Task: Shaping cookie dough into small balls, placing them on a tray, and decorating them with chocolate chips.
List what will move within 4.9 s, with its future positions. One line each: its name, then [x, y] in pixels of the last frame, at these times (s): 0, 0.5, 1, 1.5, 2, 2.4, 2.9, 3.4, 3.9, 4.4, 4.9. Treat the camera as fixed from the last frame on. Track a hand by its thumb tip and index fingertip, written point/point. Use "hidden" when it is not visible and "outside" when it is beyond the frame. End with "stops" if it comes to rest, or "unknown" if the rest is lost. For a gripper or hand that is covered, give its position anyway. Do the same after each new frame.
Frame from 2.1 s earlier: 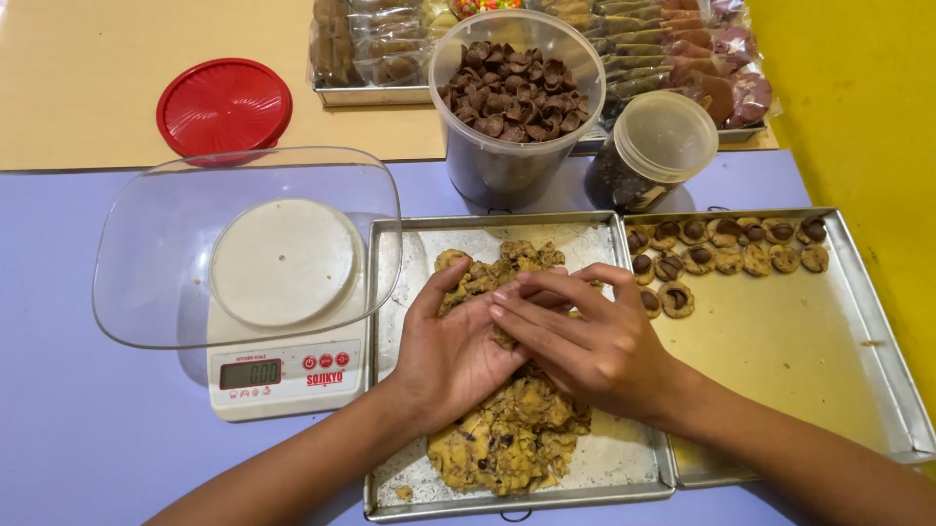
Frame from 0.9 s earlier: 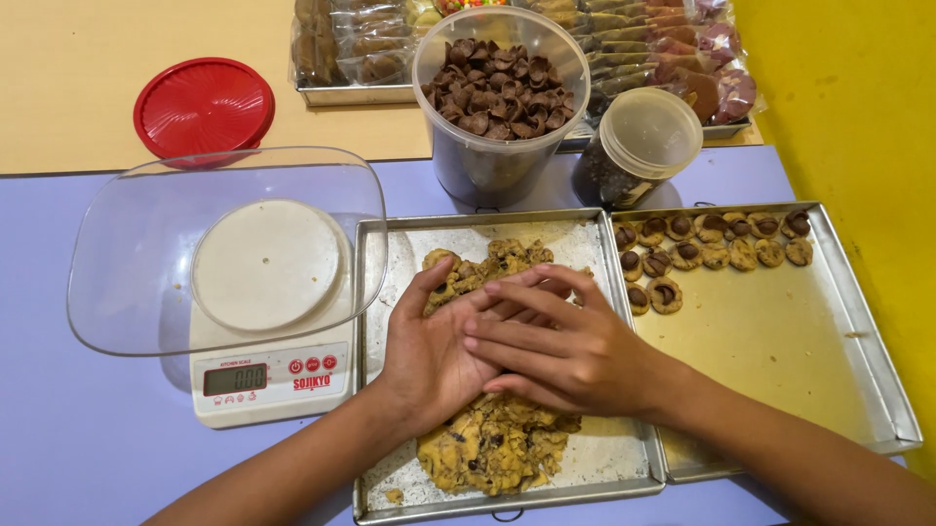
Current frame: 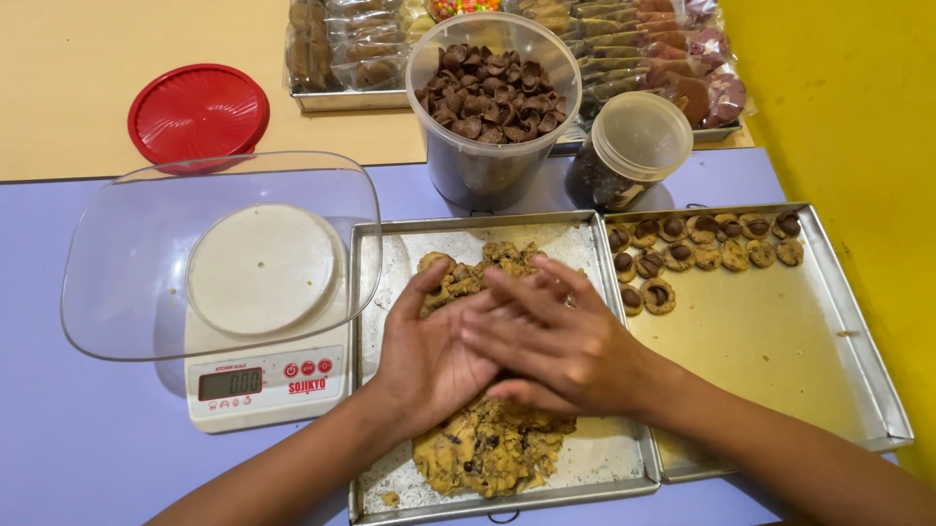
left hand: [453, 258]/[549, 280] [464, 267]/[555, 295] [457, 262]/[556, 290] [467, 267]/[557, 299] [464, 265]/[556, 294] [461, 265]/[555, 293] [473, 270]/[541, 312] [475, 271]/[560, 307] [470, 269]/[563, 297] [475, 271]/[566, 305] [491, 289]/[553, 308]
right hand: [492, 400]/[461, 335] [508, 368]/[486, 319] [504, 427]/[486, 380] [479, 431]/[464, 379] [488, 406]/[456, 340] [498, 445]/[475, 376] [488, 414]/[464, 359] [523, 386]/[503, 349] [505, 424]/[488, 380] [480, 441]/[462, 393] [485, 420]/[456, 352]

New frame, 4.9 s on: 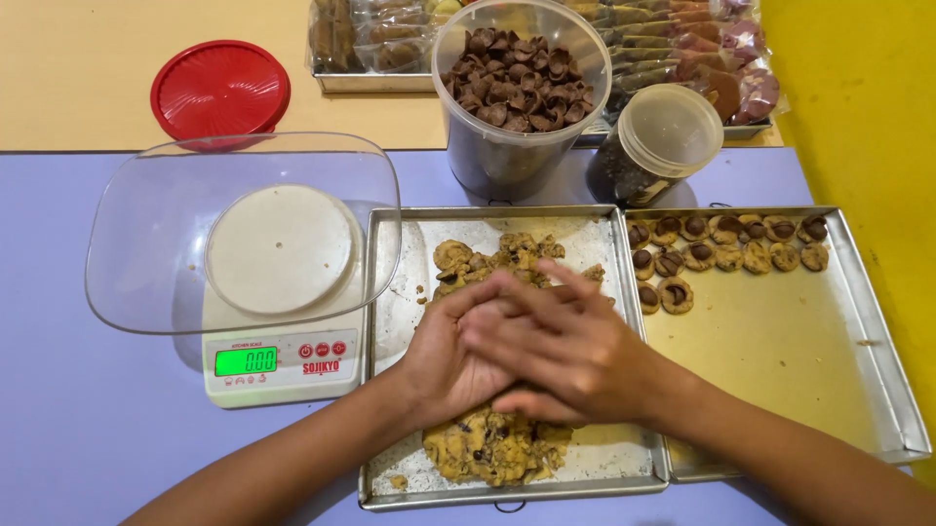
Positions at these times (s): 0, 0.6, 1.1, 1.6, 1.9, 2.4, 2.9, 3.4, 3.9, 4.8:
small cookie dough ball: hidden [483, 334] hidden hidden hidden hidden [472, 339] [511, 344] [717, 266] [705, 282]
left hand: [505, 279]/[567, 299] [487, 271]/[551, 270] [553, 244]/[636, 248] [582, 215]/[697, 233] [430, 238]/[542, 252] [405, 237]/[543, 238] [422, 239]/[519, 262] [420, 239]/[533, 244] [430, 238]/[549, 241] [443, 237]/[558, 243]
right hand: [495, 409]/[468, 341] [537, 344]/[548, 215] [434, 460]/[383, 304] [423, 431]/[376, 275] [424, 347]/[413, 232] [422, 437]/[381, 279] [474, 331]/[466, 287] [523, 356]/[514, 327] [715, 267]/[722, 256] [711, 303]/[717, 275]

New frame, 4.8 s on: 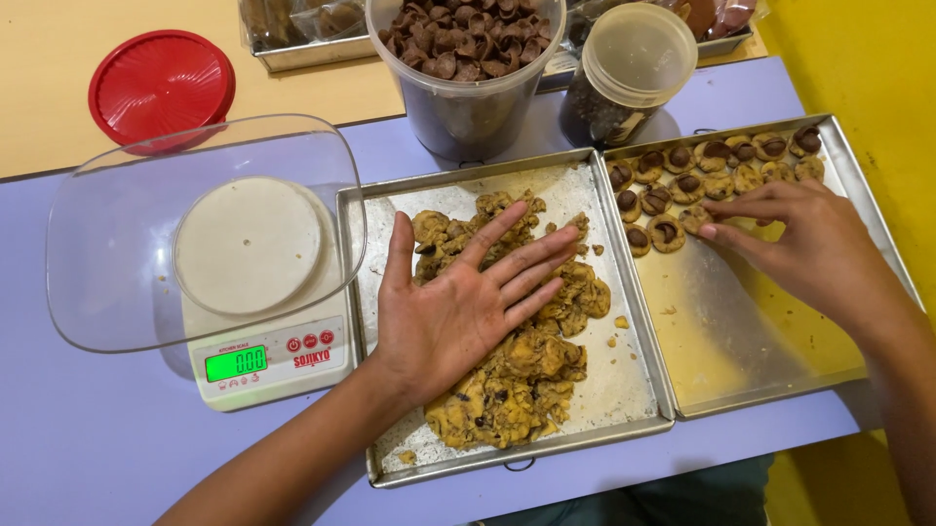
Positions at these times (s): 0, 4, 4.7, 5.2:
left hand: [405, 209]/[529, 199] [416, 215]/[545, 219] stops
right hand: [703, 240]/[709, 210] [604, 25]/[610, 27] unknown

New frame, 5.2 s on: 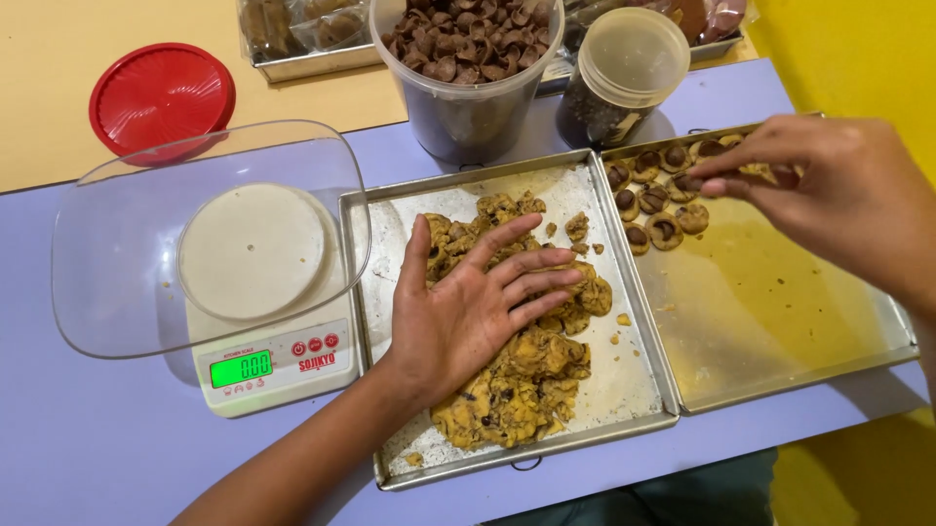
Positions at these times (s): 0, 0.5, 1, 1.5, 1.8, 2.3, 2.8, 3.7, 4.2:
brown chocolate flake: [690, 183] [690, 219] [690, 219] [694, 217] [694, 216] [689, 218] [687, 218] hidden hidden
left hand: [424, 216]/[544, 221] [423, 217]/[542, 221] [423, 216]/[540, 224] [423, 216]/[541, 223] [424, 218]/[542, 223] [423, 217]/[540, 224] [422, 216]/[541, 223] [419, 217]/[524, 249] [426, 216]/[523, 247]
right hand: [705, 195]/[694, 170] [700, 229]/[697, 213] [705, 229]/[695, 213] [707, 213]/[710, 203] [718, 210]/[708, 204] [707, 225]/[696, 204] [701, 229]/[694, 211] [559, 217]/[539, 175] [561, 234]/[549, 202]

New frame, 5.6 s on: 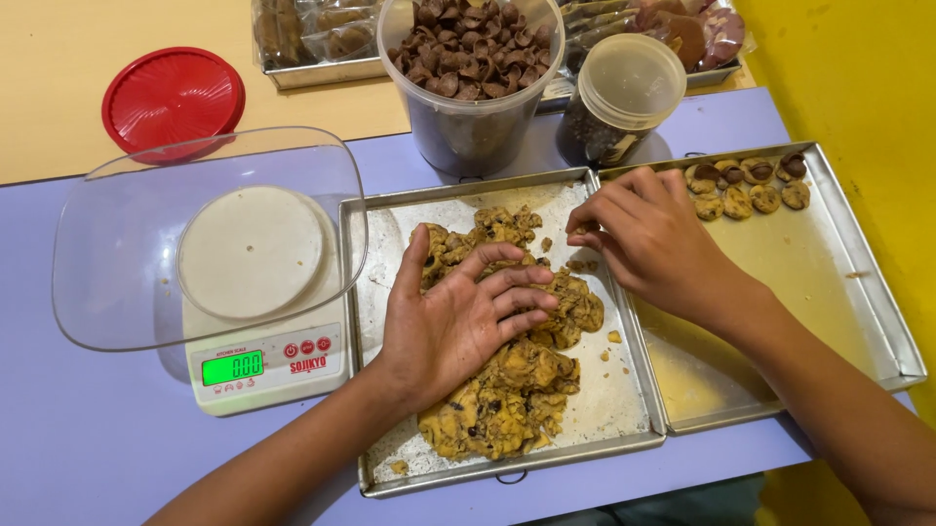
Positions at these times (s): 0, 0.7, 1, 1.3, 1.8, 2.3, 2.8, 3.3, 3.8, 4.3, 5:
small lump of cookie dough: [582, 234] [574, 245] [571, 247] [577, 247] [566, 258] [568, 261] [567, 259] [540, 327] [494, 335] [503, 344] [523, 346]
left hand: [423, 226]/[521, 262] [423, 227]/[520, 263] [424, 226]/[521, 262] [426, 227]/[519, 264] [425, 226]/[519, 262] [427, 227]/[521, 264] [440, 230]/[523, 262] [456, 253]/[524, 258] [453, 239]/[537, 240] [454, 247]/[539, 239] [465, 263]/[542, 259]
right hand: [573, 238]/[581, 229] [565, 263]/[566, 233] [566, 259]/[571, 238] [567, 258]/[576, 238] [568, 268]/[555, 245] [566, 269]/[563, 251] [569, 262]/[556, 242] [552, 324]/[558, 317] [533, 339]/[506, 331] [532, 333]/[499, 325] [538, 337]/[526, 332]

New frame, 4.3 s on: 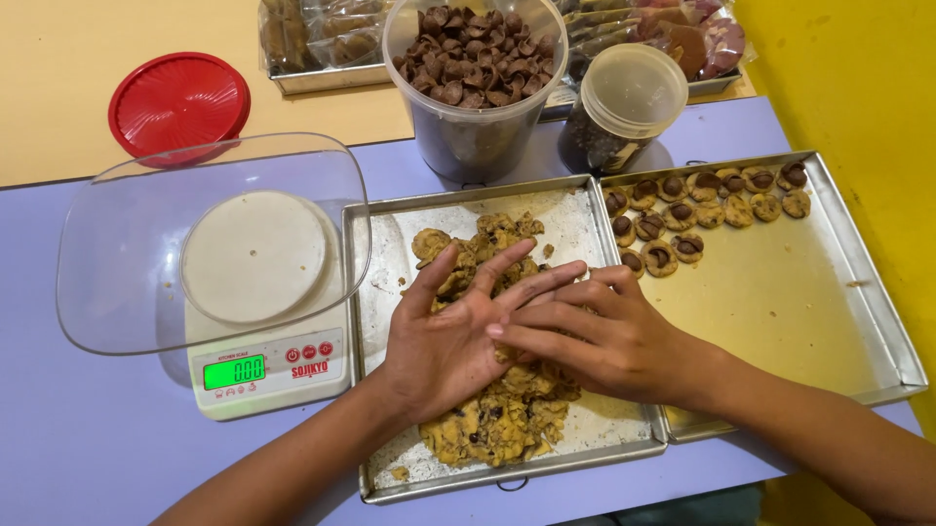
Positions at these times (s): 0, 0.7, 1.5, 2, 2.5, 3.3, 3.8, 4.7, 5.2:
small lump of cookie dough: [505, 351] [526, 352] [535, 348] hidden hidden hidden hidden [512, 323] [506, 340]
left hand: [456, 253]/[540, 245] [467, 269]/[543, 265] [468, 252]/[565, 268] [474, 249]/[569, 274] [464, 245]/[571, 270] [466, 242]/[574, 289] stops
right hand: [533, 339]/[500, 330] [539, 343]/[527, 338] [545, 346]/[534, 330] [535, 353]/[519, 335] [521, 356]/[510, 332] [518, 428]/[491, 357] [534, 405]/[501, 342] [553, 387]/[512, 326] [546, 435]/[505, 364]

